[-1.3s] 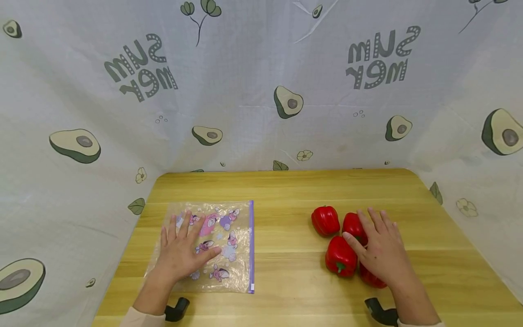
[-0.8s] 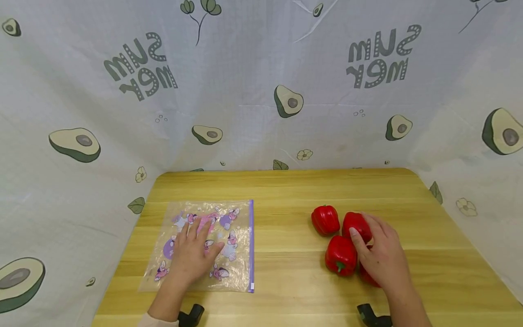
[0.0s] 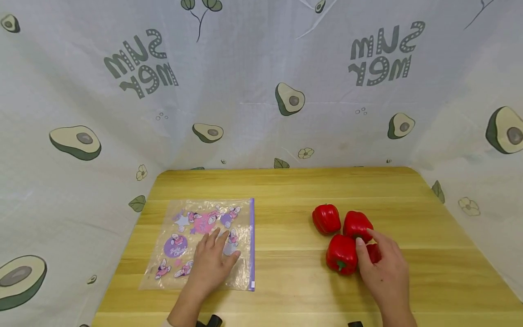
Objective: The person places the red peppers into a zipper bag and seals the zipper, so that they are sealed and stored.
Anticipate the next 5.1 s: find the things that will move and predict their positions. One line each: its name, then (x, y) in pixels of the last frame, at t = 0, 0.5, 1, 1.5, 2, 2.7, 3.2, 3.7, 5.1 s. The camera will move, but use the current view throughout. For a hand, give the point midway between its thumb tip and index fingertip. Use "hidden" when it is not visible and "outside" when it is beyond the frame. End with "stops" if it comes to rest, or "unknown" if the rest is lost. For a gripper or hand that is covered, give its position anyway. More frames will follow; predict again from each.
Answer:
red bell pepper: (342, 255) (342, 255) (342, 255) (342, 255) (342, 255) (342, 255) (342, 253) (342, 252) (334, 247)
left hand: (242, 244) (259, 248) (261, 251) (259, 253) (253, 256) (248, 254) (243, 246) (243, 245) (236, 241)
right hand: (375, 236) (371, 241) (367, 244) (364, 246) (361, 246) (361, 248) (356, 254) (351, 252) (345, 249)

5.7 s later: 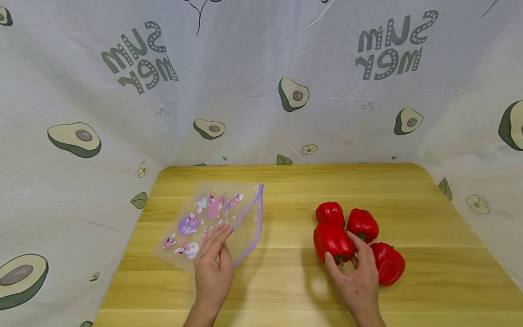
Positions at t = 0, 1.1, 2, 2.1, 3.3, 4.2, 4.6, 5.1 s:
red bell pepper: (333, 243) (282, 236) (263, 237) (263, 238) (250, 249) stops
left hand: (237, 236) (236, 238) (233, 238) (234, 238) (235, 238) (227, 237) (226, 234) (222, 231)
right hand: (347, 245) (298, 240) (276, 240) (275, 240) (261, 253) (320, 248) (371, 244) (399, 243)

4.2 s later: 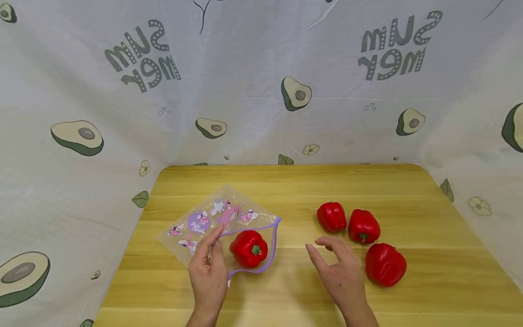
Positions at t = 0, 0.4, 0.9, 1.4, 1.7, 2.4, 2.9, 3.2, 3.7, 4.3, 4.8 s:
red bell pepper: (386, 264) (386, 264) (385, 264) (385, 263) (384, 263) (380, 251) (357, 248) (343, 247) (318, 247) (287, 257) (274, 257)
left hand: (229, 236) (228, 233) (224, 231) (219, 231) (220, 231) (227, 232) (231, 234) (233, 234) (235, 234) stops
right hand: (322, 248) (373, 245) (401, 244) (408, 248) (409, 251) (409, 244) (381, 241) (366, 240) (338, 246) (304, 260) (286, 263)

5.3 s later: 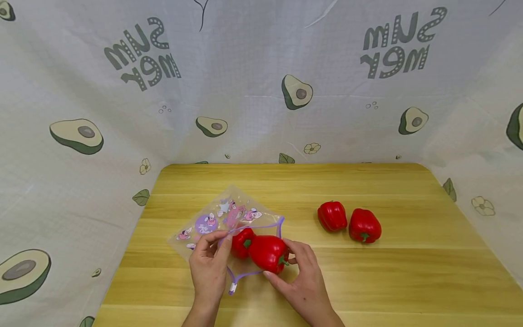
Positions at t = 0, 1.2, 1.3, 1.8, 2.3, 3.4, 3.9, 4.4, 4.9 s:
red bell pepper: (240, 242) (229, 231) (229, 231) (224, 226) stops
red bell pepper: (268, 253) (253, 250) (252, 248) (248, 247) stops
right hand: (281, 257) (268, 252) (267, 252) (263, 256) (277, 258) (376, 233) (380, 229) (381, 228) (387, 227)

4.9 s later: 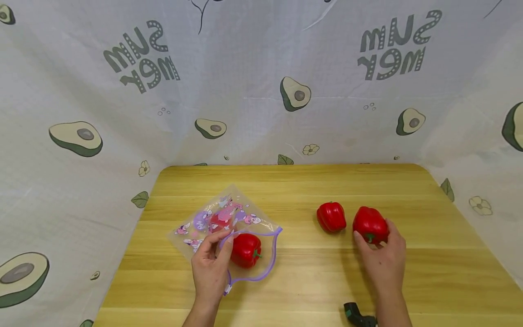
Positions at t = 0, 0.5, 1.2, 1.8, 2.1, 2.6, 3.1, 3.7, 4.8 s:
red bell pepper: (370, 225) (361, 225) (337, 230) (331, 233) (324, 236) (314, 244) (299, 252) (276, 267) (266, 271)
right hand: (385, 227) (373, 229) (350, 235) (343, 239) (337, 243) (327, 249) (314, 257) (289, 272) (277, 275)

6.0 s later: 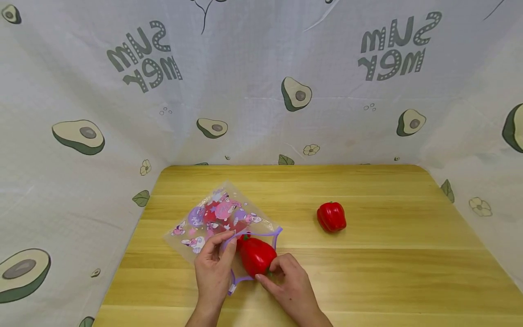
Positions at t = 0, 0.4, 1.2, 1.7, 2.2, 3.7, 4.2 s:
red bell pepper: (217, 214) (215, 213) (203, 211) stops
red bell pepper: (235, 232) (233, 230) (220, 229) stops
red bell pepper: (258, 257) (256, 255) (251, 250) stops
right hand: (273, 277) (268, 276) (265, 266) (269, 268) (282, 264) (344, 212) (341, 209)

